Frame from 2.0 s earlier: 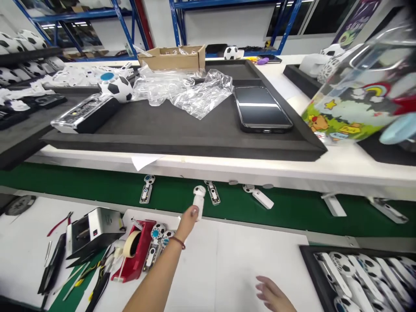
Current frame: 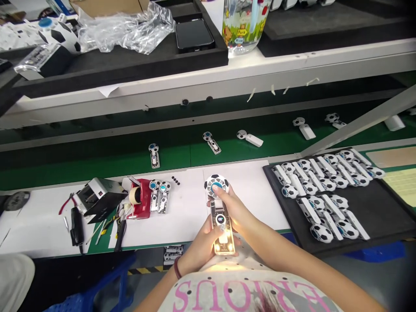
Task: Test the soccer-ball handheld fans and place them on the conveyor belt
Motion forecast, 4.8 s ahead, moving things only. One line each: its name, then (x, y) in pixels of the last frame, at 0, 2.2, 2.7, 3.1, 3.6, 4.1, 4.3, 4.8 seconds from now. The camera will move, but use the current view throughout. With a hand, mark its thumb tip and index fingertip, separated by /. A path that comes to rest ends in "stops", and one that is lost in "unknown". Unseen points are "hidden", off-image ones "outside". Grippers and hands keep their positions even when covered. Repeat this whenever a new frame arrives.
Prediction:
soccer-ball handheld fan: hidden (295, 191) (246, 187) (229, 186) (251, 141) stops
soccer-ball handheld fan: (154, 155) (154, 155) (154, 155) (154, 155) (154, 155) (186, 121) (197, 130) (230, 145)
left hand: (225, 225)/(225, 217) (224, 227)/(222, 207) (223, 214)/(227, 211) (204, 208)/(207, 206) (197, 169)/(195, 166) (200, 157)/(199, 158) (204, 177)/(207, 176) (221, 210)/(216, 200)
right hand: (213, 186)/(216, 186) (250, 188)/(247, 182) unknown

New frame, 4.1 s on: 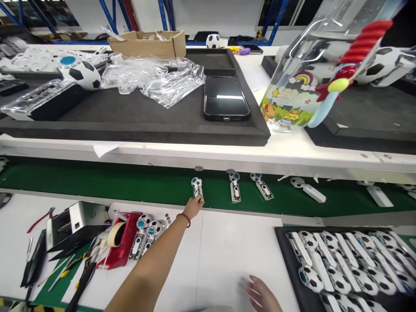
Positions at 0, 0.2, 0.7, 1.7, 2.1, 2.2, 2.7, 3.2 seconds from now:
soccer-ball handheld fan: (198, 190) (208, 220) outside outside outside outside outside hidden
left hand: (204, 201)/(203, 201) (204, 237)/(208, 235) outside/(215, 299) outside outside outside outside outside
right hand: (249, 275)/(248, 275) (232, 263)/(236, 254) (239, 264)/(234, 256) outside/(238, 276) (236, 310)/(235, 274) (235, 307)/(233, 272) outside/(212, 307) outside

